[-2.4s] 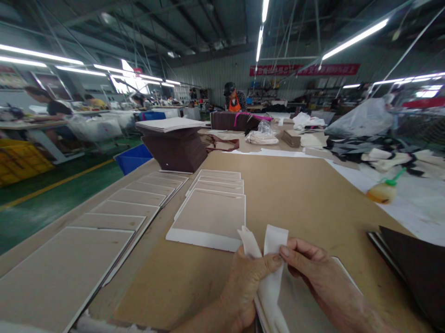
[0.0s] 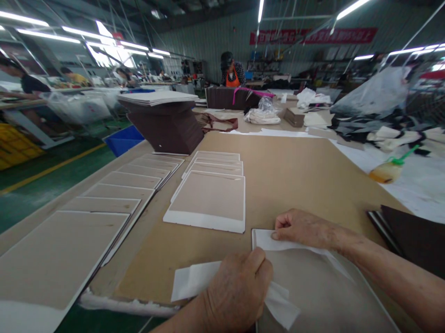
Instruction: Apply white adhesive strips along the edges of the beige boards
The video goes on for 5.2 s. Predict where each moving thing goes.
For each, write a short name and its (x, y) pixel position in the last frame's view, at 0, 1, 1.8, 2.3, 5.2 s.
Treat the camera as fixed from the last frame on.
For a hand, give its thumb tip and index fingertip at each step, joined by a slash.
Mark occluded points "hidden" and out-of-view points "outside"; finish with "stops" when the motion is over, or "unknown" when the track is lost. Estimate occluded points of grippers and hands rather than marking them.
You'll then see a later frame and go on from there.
bundle of white strips: (226, 282) (215, 281) (235, 278) (260, 285) (161, 248)
white adhesive strip: (302, 250) (300, 243) (293, 240) (289, 237) hidden
left hand: (258, 284)/(266, 282) (254, 270)/(264, 248) (252, 265)/(263, 249) (251, 264)/(262, 248) (163, 223)/(173, 220)
right hand: (275, 236)/(282, 242) (338, 243)/(345, 251) (340, 236)/(341, 231) (298, 284)/(288, 240) (237, 221)/(242, 207)

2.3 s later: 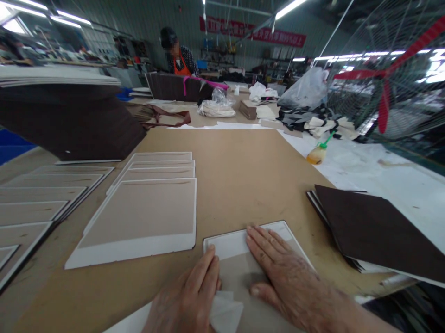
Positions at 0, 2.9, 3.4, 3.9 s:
bundle of white strips: (212, 313) (57, 321) outside outside
beige board with brown back: (141, 219) (153, 220) (178, 251) (212, 295)
left hand: (202, 290)/(216, 262) (59, 280)/(85, 265) unknown
right hand: (253, 292)/(242, 243) (179, 242)/(193, 218) unknown

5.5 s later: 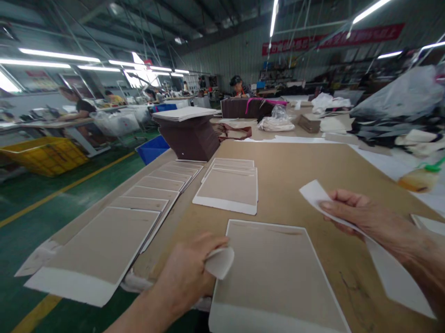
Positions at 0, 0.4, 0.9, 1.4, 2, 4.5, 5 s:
bundle of white strips: (217, 265) (230, 269) (232, 269) (233, 268) (233, 268) hidden hidden
white adhesive strip: hidden (279, 238) (267, 235) (267, 236) (268, 233) hidden hidden
beige board with brown back: (273, 277) (273, 277) (273, 277) (273, 277) (273, 277) outside hidden
left hand: (216, 256)/(225, 248) (223, 260)/(232, 258) (228, 256)/(237, 243) (228, 258)/(239, 237) (220, 258)/(236, 235) unknown

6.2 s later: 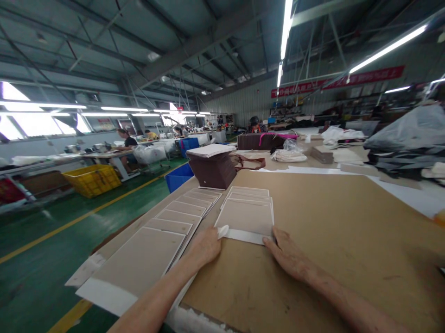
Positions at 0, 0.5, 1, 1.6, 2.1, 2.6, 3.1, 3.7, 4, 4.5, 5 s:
bundle of white strips: (221, 232) (226, 252) (237, 296) (265, 288) (256, 280) (222, 283) (205, 289) stops
white adhesive strip: hidden hidden hidden (277, 256) (273, 271) (350, 236) (280, 254) (275, 254) stops
beige board with brown back: (245, 220) (259, 253) (286, 304) stops
right hand: (266, 239)/(272, 230) (316, 289)/(303, 271) unknown

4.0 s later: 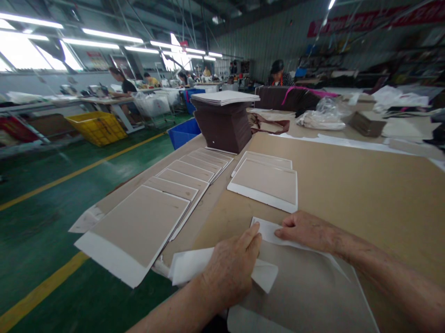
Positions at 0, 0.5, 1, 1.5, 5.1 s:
left hand: (248, 264)/(261, 237) (248, 265)/(262, 237) (241, 260)/(260, 236) (236, 260)/(257, 234) unknown
right hand: (278, 233)/(293, 239) (293, 239)/(297, 239) (331, 247)/(335, 244) (332, 247)/(335, 243) outside

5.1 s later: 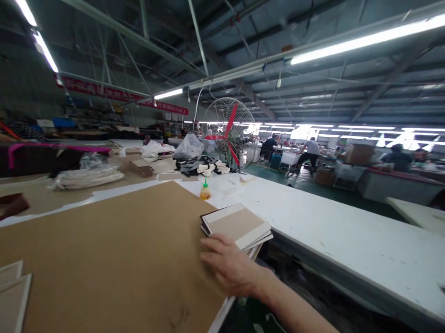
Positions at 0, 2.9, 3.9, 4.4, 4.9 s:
right hand: (215, 270)/(200, 259) outside outside outside unknown

